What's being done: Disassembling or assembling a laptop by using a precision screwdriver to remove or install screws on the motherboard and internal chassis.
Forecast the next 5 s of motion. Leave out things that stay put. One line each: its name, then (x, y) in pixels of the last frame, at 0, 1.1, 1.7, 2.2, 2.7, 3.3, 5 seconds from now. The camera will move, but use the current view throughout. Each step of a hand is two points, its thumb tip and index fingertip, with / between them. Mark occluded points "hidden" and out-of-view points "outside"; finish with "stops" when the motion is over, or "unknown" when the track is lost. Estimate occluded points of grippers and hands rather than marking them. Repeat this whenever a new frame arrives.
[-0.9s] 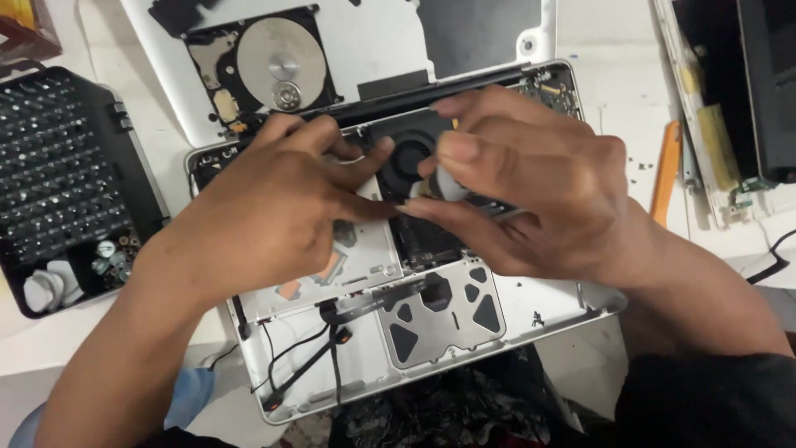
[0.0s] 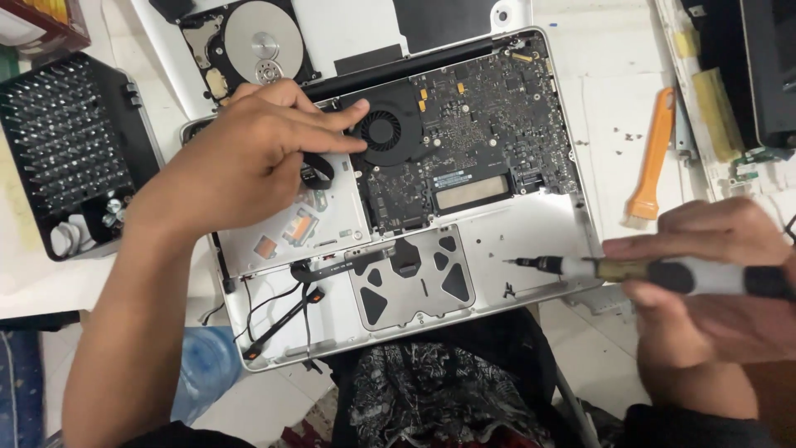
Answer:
black and gray precision screwdriver: (647, 271) (645, 286) (663, 322) (662, 326) (659, 344) (649, 345) (640, 249)
left hand: (289, 158)/(368, 148) (491, 290)/(492, 285) (494, 306)/(482, 302) (495, 328)/(484, 312) (476, 333)/(470, 306) (482, 330)/(466, 319) (446, 254)/(455, 261)
right hand: (629, 275)/(642, 260) (706, 288)/(673, 290) (775, 365)/(676, 319) (763, 365)/(689, 335) (767, 398)/(707, 352) (731, 420)/(679, 345) (656, 263)/(677, 242)

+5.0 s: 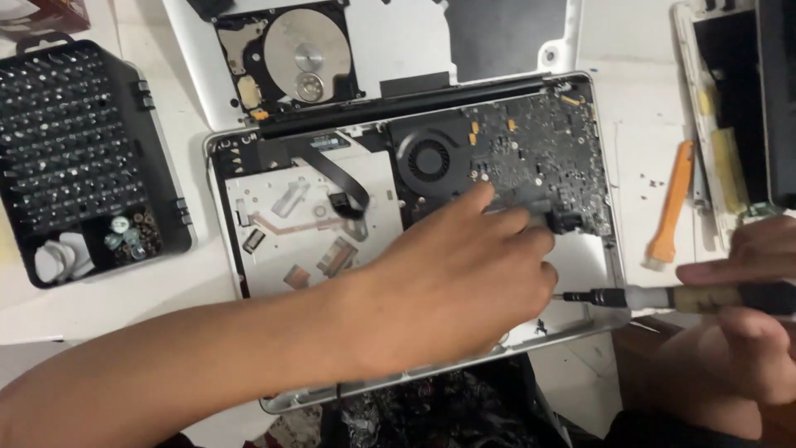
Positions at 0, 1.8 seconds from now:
black and gray precision screwdriver: (682, 297) (715, 370)
left hand: (493, 291)/(499, 299) (616, 300)/(606, 305)
right hand: (699, 313)/(718, 294) outside

